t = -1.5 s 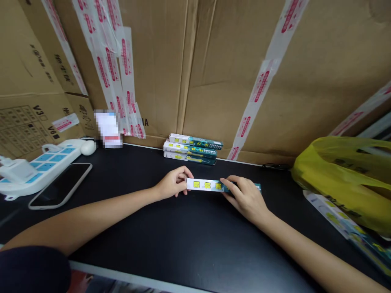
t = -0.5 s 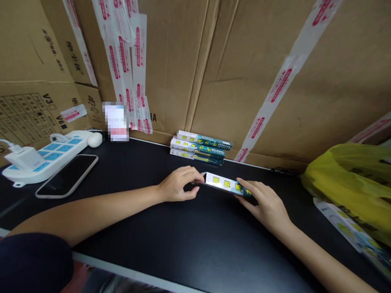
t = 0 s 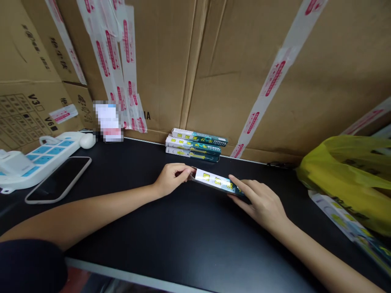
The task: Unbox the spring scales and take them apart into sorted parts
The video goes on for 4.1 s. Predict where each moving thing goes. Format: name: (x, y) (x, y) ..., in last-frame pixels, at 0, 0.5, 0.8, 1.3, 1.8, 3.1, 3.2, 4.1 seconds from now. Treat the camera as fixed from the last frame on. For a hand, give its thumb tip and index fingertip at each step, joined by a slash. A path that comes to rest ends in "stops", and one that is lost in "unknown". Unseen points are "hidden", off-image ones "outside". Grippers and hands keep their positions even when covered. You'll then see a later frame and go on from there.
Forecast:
long white and teal scale box: (225, 185) (227, 189) (234, 190) (240, 180) (267, 181) (284, 184) stops
yellow and clear spring scale body: hidden hidden hidden (207, 169) (203, 172) (201, 182) (199, 180) (190, 185)
yellow cylindrical end cap: hidden hidden hidden hidden (219, 181) (223, 184) (219, 183) (211, 188)
left hand: (190, 169)/(195, 175) (189, 183)/(193, 191) (187, 187)/(188, 194) (180, 155)/(176, 161) (177, 155)/(174, 159) (179, 156)/(180, 154) (194, 173)/(194, 163) (200, 190)/(204, 181)
right hand: (233, 193)/(231, 176) (233, 196)/(228, 178) (236, 195)/(227, 180) (248, 187)/(244, 174) (280, 191)/(278, 183) (231, 185)/(230, 189) (227, 185)/(226, 187) (219, 184)/(221, 195)

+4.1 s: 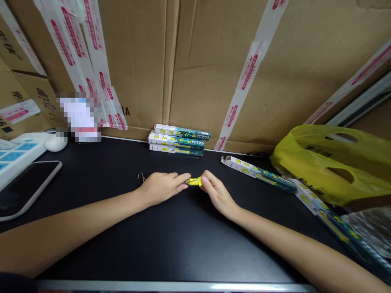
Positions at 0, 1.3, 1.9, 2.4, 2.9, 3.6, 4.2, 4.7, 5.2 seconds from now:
left hand: (185, 186)/(188, 176) (185, 186)/(186, 178) (183, 183)/(185, 177) (183, 184)/(182, 180) (183, 184)/(183, 179) (183, 185)/(184, 180) stops
right hand: (202, 178)/(205, 189) (202, 183)/(203, 188) (200, 184)/(200, 185) (198, 186)/(200, 186) (199, 187)/(198, 185) (201, 184)/(200, 184) stops

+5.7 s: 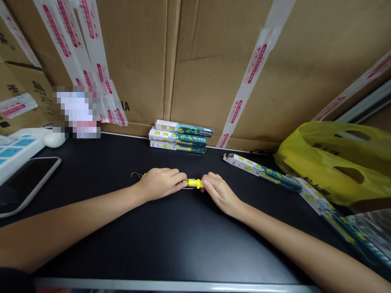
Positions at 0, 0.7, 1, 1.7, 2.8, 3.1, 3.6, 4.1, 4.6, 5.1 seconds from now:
right hand: (202, 181)/(203, 192) (202, 182)/(204, 190) (201, 186)/(201, 184) (202, 183)/(201, 182) (202, 181)/(202, 189) (198, 188)/(202, 181) (201, 182)/(201, 183) (201, 184)/(202, 180) (202, 183)/(204, 181) (206, 179)/(205, 176)

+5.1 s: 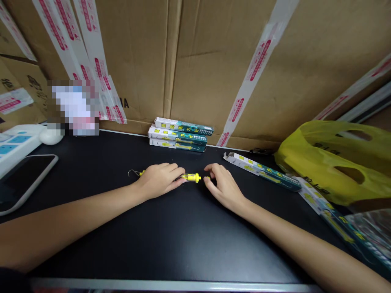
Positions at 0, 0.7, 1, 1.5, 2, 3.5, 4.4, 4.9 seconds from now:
yellow and clear spring scale body: (169, 176) (173, 177) (175, 180) (173, 177) (168, 182) (170, 189) (174, 197) (173, 194)
metal wire hanging loop: (188, 180) (196, 173) (197, 175) (195, 181) (191, 187) (198, 202) (198, 195) (173, 175)
yellow cylindrical end cap: (193, 177) (201, 174) (203, 177) (198, 173) (195, 180) (193, 197) (200, 210) (197, 206)
left hand: (184, 180)/(182, 175) (187, 183)/(189, 171) (189, 184)/(191, 172) (184, 178)/(191, 167) (188, 185)/(191, 175) (193, 201)/(183, 191) (198, 219)/(188, 202) (197, 210)/(187, 197)
right hand: (206, 178)/(205, 174) (197, 184)/(190, 189) (197, 183)/(199, 192) (197, 184)/(192, 185) (193, 191)/(193, 198) (200, 193)/(190, 195) (198, 183)/(193, 183) (178, 172)/(171, 169)

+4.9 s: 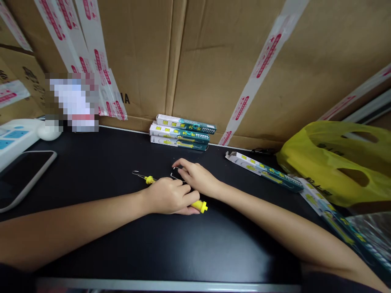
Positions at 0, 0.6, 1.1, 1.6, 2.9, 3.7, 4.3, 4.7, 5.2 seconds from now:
yellow and clear spring scale body: (175, 194) (176, 188) (174, 179) (175, 181) (170, 179) stops
small yellow adjustment nut: hidden (209, 179) (208, 170) stops
metal wire hanging loop: (175, 174) (166, 165) stops
yellow cylindrical end cap: (200, 206) (202, 191) (198, 183) (203, 185) (210, 183) (208, 191) (216, 180) (211, 183) (205, 184)
left hand: (200, 210)/(189, 197) (193, 193)/(192, 187) (192, 186)/(193, 179) (194, 189)/(196, 180) (189, 184)/(191, 178) (188, 184)/(190, 178) (188, 183)/(190, 177) (199, 220)/(191, 213) (202, 229)/(193, 215)
right hand: (180, 171)/(172, 168) (207, 174)/(199, 168) (209, 172)/(203, 166) (202, 190)/(204, 187) (210, 186)/(211, 185) (207, 193)/(200, 190) (217, 172)/(210, 176) (212, 178)/(210, 179) (206, 182)/(203, 181)

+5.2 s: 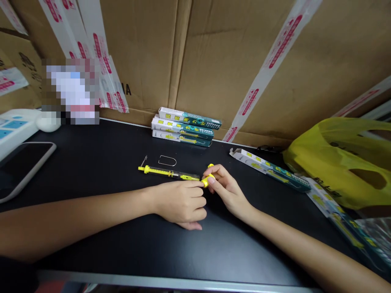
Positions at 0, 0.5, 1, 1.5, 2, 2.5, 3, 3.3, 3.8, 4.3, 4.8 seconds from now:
right hand: (209, 178)/(206, 178) (206, 179)/(204, 178) (209, 177)/(207, 176) (206, 177)/(203, 178) (203, 174)/(201, 177) (201, 176)/(199, 179) (206, 173)/(203, 173) stops

